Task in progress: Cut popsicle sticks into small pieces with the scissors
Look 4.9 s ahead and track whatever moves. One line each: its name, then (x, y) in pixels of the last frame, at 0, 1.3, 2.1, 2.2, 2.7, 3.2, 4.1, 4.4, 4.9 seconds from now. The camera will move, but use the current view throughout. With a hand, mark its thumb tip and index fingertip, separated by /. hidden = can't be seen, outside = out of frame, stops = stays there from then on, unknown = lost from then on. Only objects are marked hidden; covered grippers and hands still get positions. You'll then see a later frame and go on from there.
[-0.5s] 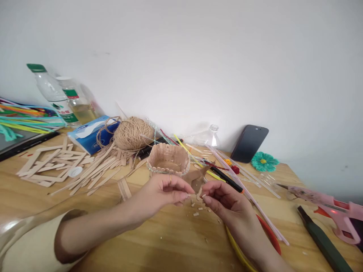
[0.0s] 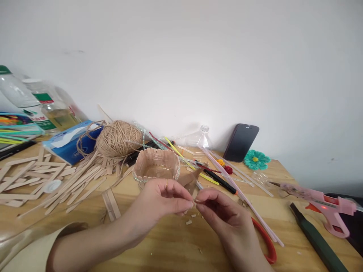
small popsicle stick piece: (197, 201) (199, 200) (196, 202) (195, 202) (194, 207) stops
right hand: (197, 203)/(198, 202) (201, 201)/(200, 194) (198, 202)/(198, 201) (197, 203)/(201, 202) (195, 205)/(202, 205) (196, 206)/(200, 208) (192, 206)/(189, 211) stops

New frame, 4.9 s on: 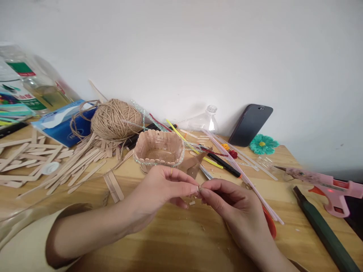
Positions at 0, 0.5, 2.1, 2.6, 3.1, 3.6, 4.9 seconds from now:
small popsicle stick piece: (199, 188) (198, 188) (183, 174) (179, 175) (187, 189) (189, 192) (186, 168)
small popsicle stick piece: (200, 190) (200, 190) hidden (198, 189) (214, 182) (219, 174) (206, 178)
left hand: (201, 188)/(199, 188) (202, 187)/(201, 188) (184, 172)/(183, 171) (179, 172)/(178, 173) (188, 188)/(187, 188) (190, 191)/(189, 192) (188, 164)/(185, 165)
right hand: (198, 189)/(197, 195) (198, 189)/(194, 194) (186, 203)/(182, 215) (204, 182)/(202, 188) (213, 181)/(218, 180) (218, 175)/(218, 168) (206, 178)/(206, 171)

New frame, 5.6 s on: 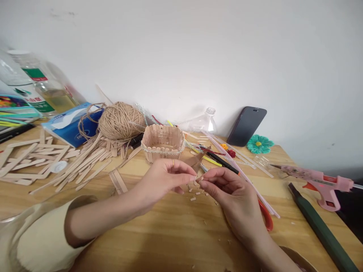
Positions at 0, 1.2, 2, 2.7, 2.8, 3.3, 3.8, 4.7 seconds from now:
small popsicle stick piece: (200, 179) (199, 182) (196, 184) (196, 187) hidden hidden hidden hidden
left hand: (197, 177)/(198, 177) (200, 180)/(196, 180) (201, 179)/(196, 181) (200, 179)/(202, 179) (200, 185)/(205, 184) (199, 183)/(199, 183) (197, 181)/(198, 182) (197, 184)/(196, 181)
right hand: (200, 181)/(204, 179) (196, 182)/(198, 181) (196, 185)/(195, 184) (194, 187)/(195, 191) (194, 189)/(194, 191) (194, 188)/(192, 188) (193, 184)/(192, 188) (194, 181)/(194, 187)

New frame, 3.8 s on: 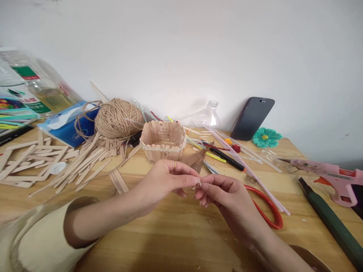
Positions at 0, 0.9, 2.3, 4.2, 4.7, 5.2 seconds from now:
popsicle stick basket: (163, 141) (163, 141) (163, 141) (178, 157) (177, 165) (147, 122)
small popsicle stick piece: (200, 183) (200, 181) (200, 182) (180, 167) (180, 171) (172, 202)
left hand: (201, 180)/(201, 180) (200, 183)/(199, 179) (200, 184)/(197, 184) (174, 162)/(175, 158) (167, 175)/(179, 171) (134, 137)/(145, 127)
right hand: (196, 183)/(195, 187) (197, 180)/(197, 186) (198, 184)/(198, 189) (180, 171)/(179, 175) (181, 173)/(180, 177) (178, 206)/(177, 214)

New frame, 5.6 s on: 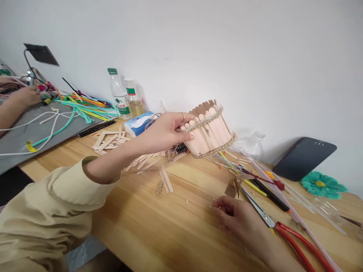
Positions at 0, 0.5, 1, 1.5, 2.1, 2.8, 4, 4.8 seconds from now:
popsicle stick basket: (209, 129) (192, 123) (197, 141) (214, 162) (223, 163) (222, 159) (223, 172) (221, 171)
small popsicle stick piece: (212, 206) (217, 177) (228, 181) hidden hidden (247, 193) (237, 190) (218, 176)
left hand: (194, 138)/(205, 133) (181, 133)/(190, 125) (186, 146)/(194, 137) (205, 166)/(211, 169) (215, 173)/(227, 166) (244, 194)/(250, 201) (215, 173)/(216, 171) (215, 174)/(218, 171)
right hand: (216, 208)/(213, 215) (221, 179)/(219, 185) (235, 181)/(235, 190) (244, 208)/(236, 209) (241, 206)/(239, 211) (250, 191)/(252, 199) (242, 191)/(238, 193) (222, 176)/(220, 177)

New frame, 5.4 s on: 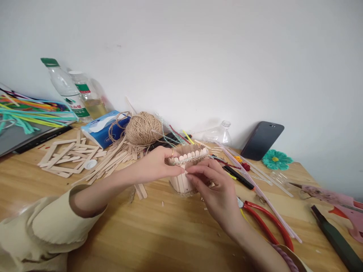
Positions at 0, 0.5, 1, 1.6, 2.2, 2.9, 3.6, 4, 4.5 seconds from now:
red and yellow handled scissors: (244, 206) (244, 206) (244, 206) (244, 206) (244, 206) (243, 209) (230, 221) (223, 222) (221, 216)
popsicle stick basket: (187, 167) (187, 168) (189, 167) (189, 155) stops
small popsicle stick piece: (185, 172) (187, 172) (189, 175) (205, 173) (205, 186) (198, 171) (209, 184) stops
right hand: (190, 173)/(184, 173) (193, 172)/(187, 171) (196, 175)/(193, 175) (209, 173)/(209, 177) (215, 185)/(209, 189) (263, 237)/(261, 219) (221, 247)/(207, 226) (210, 249)/(202, 225) (207, 241)/(198, 215)

